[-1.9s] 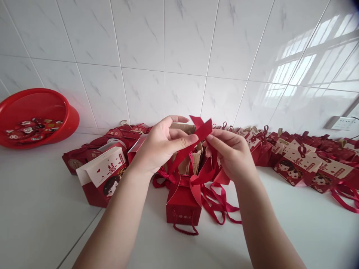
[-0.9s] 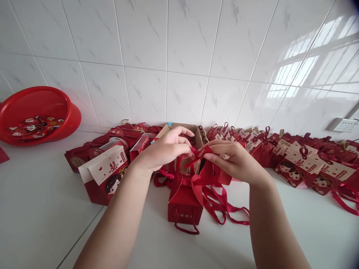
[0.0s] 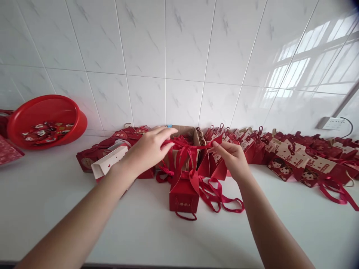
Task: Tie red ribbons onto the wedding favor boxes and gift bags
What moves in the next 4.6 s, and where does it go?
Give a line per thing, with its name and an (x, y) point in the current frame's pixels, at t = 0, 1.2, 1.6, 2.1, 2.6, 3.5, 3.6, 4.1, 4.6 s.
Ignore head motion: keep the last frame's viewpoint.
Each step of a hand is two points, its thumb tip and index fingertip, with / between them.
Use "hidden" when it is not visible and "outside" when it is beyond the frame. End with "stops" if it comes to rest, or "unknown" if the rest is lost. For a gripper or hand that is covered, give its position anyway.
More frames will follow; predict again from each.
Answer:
red favor box with cord handles: (184, 194) (185, 197) (185, 197) (182, 209) (189, 243) (192, 246) (191, 243) (190, 240) (192, 249)
red satin ribbon: (190, 149) (184, 178) (186, 179) (184, 187) (198, 212) (196, 203) (192, 203) (190, 209) (196, 201)
left hand: (172, 141)/(179, 134) (177, 177)/(176, 175) (174, 176)/(173, 180) (177, 188)/(167, 193) (184, 214)/(171, 215) (193, 198)/(189, 196) (184, 198)/(178, 195) (180, 207)/(171, 212) (196, 198)/(202, 194)
right hand: (213, 143)/(213, 155) (194, 177)/(196, 182) (195, 175)/(196, 183) (198, 187)/(203, 202) (206, 213)/(202, 216) (195, 214)/(195, 211) (195, 213)/(197, 210) (195, 211)/(197, 213) (187, 214)/(192, 227)

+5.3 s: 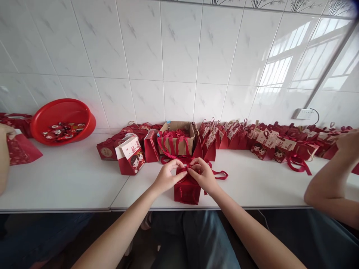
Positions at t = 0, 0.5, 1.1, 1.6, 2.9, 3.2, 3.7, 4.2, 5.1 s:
red satin ribbon: (187, 168) (187, 168) (188, 169) (189, 168) (187, 175) (186, 179) (185, 180) (186, 181) (189, 176)
left hand: (186, 172)/(184, 170) (184, 173)/(185, 171) (183, 169)/(187, 169) (186, 168)/(185, 165) (182, 170)/(187, 170) (180, 172)/(183, 173) (180, 176)/(183, 175) (184, 177)/(182, 177) (192, 170)/(186, 173)
right hand: (187, 169)/(191, 167) (190, 171)/(188, 163) (190, 171)/(188, 172) (189, 168)/(188, 175) (195, 171)/(186, 172) (198, 175)/(184, 181) (195, 178)/(183, 180) (196, 178)/(183, 181) (195, 173)/(195, 171)

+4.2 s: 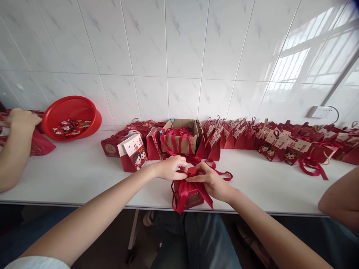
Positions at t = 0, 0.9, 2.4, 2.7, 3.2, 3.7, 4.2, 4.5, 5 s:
red favor box with cord handles: (188, 194) (189, 193) (190, 193) (189, 191) (246, 161) (243, 158) stops
red satin ribbon: (188, 180) (192, 176) (193, 174) (189, 176) (246, 153) (245, 149) stops
left hand: (186, 177)/(183, 176) (194, 170)/(188, 173) (187, 169)/(182, 162) (173, 178)/(169, 173) (171, 181)/(169, 176) (172, 182)/(169, 177) (173, 181)/(171, 173) stops
right hand: (198, 178)/(184, 181) (197, 173)/(197, 171) (213, 173)/(204, 164) (195, 204)/(201, 166) (242, 167)/(258, 161) (248, 175)/(249, 172) (247, 171)/(248, 172) (245, 172)/(246, 172) (242, 173)/(243, 174)

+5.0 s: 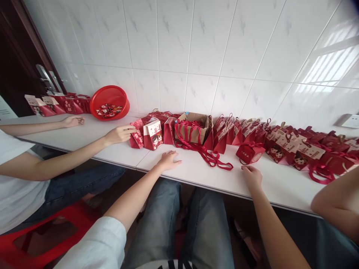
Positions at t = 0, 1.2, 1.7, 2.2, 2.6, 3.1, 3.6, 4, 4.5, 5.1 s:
gift bag with cartoon couple and white flap: (153, 135) (153, 135) (152, 137) (153, 138) (135, 142) (138, 142) (136, 141) (122, 137) (117, 135) (118, 132)
red floral gift bag: (169, 132) (169, 132) (169, 132) (169, 132) (167, 132) (168, 134) (152, 141) (137, 139) (132, 140) (133, 136)
red floral gift bag: (137, 134) (137, 134) (140, 130) (143, 131) (123, 135) (125, 135) (127, 133) (108, 130) stops
red favor box with cord handles: hidden hidden (150, 124) (150, 124) (150, 124) (150, 124) (150, 124) (150, 124) (150, 124) (163, 138)
left hand: (179, 160)/(179, 155) (168, 151)/(164, 147) (151, 136)/(129, 125) (153, 138)/(143, 131) (133, 140)/(124, 135) (141, 153)/(116, 137) (135, 148)/(116, 139) (136, 148)/(108, 139) (131, 147)/(104, 139) (163, 150)/(145, 135)

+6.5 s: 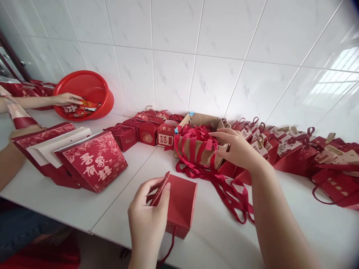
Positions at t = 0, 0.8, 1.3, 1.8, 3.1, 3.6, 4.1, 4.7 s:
red favor box with cord handles: (177, 203) (164, 204) (164, 205) (164, 205) (166, 201) stops
red satin ribbon: (220, 161) (222, 188) (225, 222) (227, 226) (240, 228) (233, 225) (228, 224) (227, 224)
left hand: (170, 184)/(164, 181) (148, 187)/(144, 181) (149, 190)/(155, 183) (151, 191)/(155, 183) (168, 187)/(165, 188) (168, 186)/(165, 188) (165, 187)/(166, 188) (176, 189)/(175, 190)

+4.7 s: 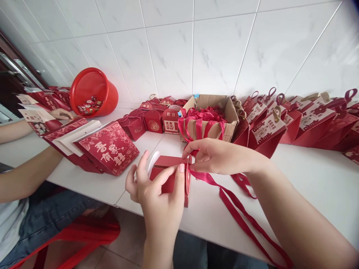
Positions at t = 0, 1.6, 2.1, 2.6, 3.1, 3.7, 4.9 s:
red favor box with cord handles: (171, 179) (179, 183) (180, 185) (180, 185) (181, 186) (180, 191) (183, 187)
red satin ribbon: (231, 196) (242, 184) (201, 189) (200, 188) (202, 189) (203, 192) (199, 186)
left hand: (180, 167)/(179, 169) (165, 169)/(159, 159) (165, 166)/(161, 159) (164, 166)/(161, 160) (165, 169)/(162, 160) (159, 166)/(161, 171) (147, 174)/(149, 179)
right hand: (194, 170)/(185, 165) (193, 131)/(194, 135) (171, 163)/(173, 166) (169, 163)/(173, 165) (169, 165)/(172, 168) (167, 169)/(168, 174) (205, 149)/(197, 149)

